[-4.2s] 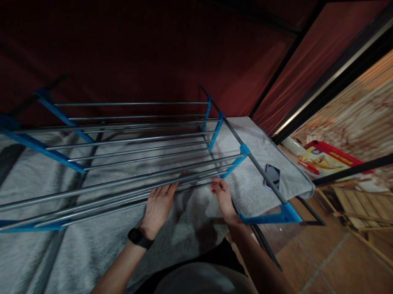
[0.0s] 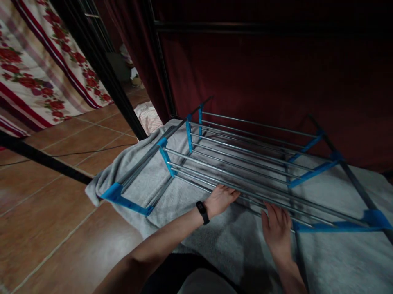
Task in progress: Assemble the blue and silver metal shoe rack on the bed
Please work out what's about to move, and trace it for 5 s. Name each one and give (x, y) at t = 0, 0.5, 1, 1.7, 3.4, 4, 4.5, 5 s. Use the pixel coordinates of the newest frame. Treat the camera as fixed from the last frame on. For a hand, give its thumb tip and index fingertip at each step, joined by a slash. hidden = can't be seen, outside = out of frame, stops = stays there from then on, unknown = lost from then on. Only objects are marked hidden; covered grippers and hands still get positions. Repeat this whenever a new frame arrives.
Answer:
blue and silver metal shoe rack: (236, 166) (235, 166) (235, 166) (235, 166) (235, 157) stops
left hand: (233, 197)/(240, 196) (179, 188)/(180, 184) (175, 171)/(175, 169) (173, 171)/(174, 167) (212, 193)/(215, 189) stops

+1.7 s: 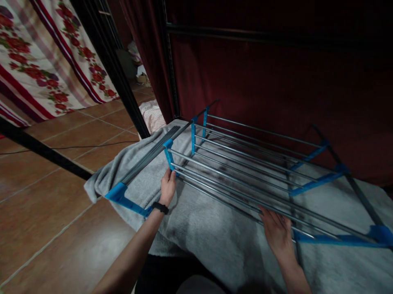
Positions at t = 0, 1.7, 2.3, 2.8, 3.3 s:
blue and silver metal shoe rack: (238, 171) (238, 161) stops
left hand: (175, 171)/(176, 167) (213, 196)/(216, 192) stops
right hand: (262, 218)/(258, 208) (297, 243)/(298, 236) (292, 234)/(298, 236) stops

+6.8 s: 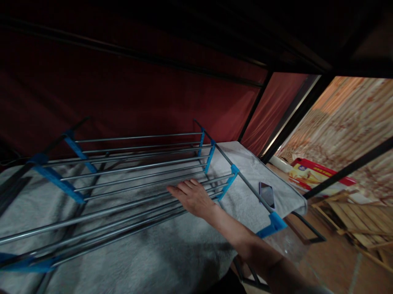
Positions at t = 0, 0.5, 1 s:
right hand: (177, 195)/(168, 190) (182, 201)/(177, 192) (249, 161)/(243, 163)

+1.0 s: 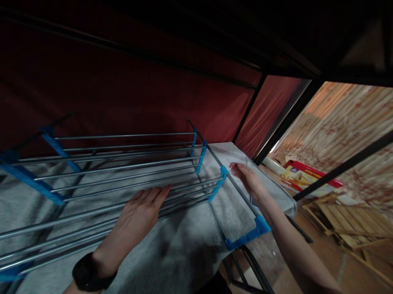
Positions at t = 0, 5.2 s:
blue and silver metal shoe rack: (138, 175) (129, 187)
left hand: (153, 203)/(170, 189) outside

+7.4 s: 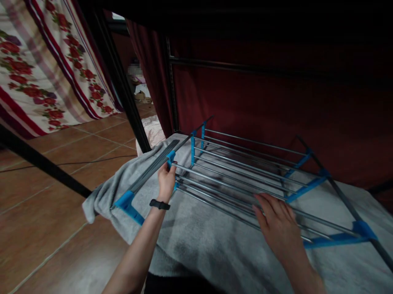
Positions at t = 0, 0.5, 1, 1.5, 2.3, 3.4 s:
right hand: (259, 209)/(255, 195) (258, 201)/(255, 192) stops

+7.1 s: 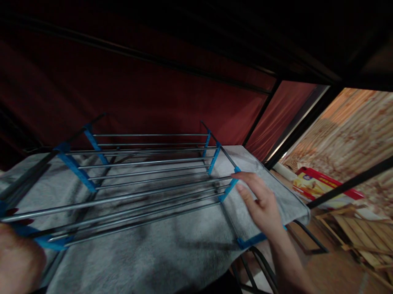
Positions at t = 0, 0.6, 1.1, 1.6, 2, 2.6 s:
blue and silver metal shoe rack: (157, 172) (158, 172) (160, 173) (164, 170) stops
right hand: (236, 185)/(229, 177) (244, 164)/(236, 167) (236, 169)/(230, 174) (232, 167)/(226, 170) stops

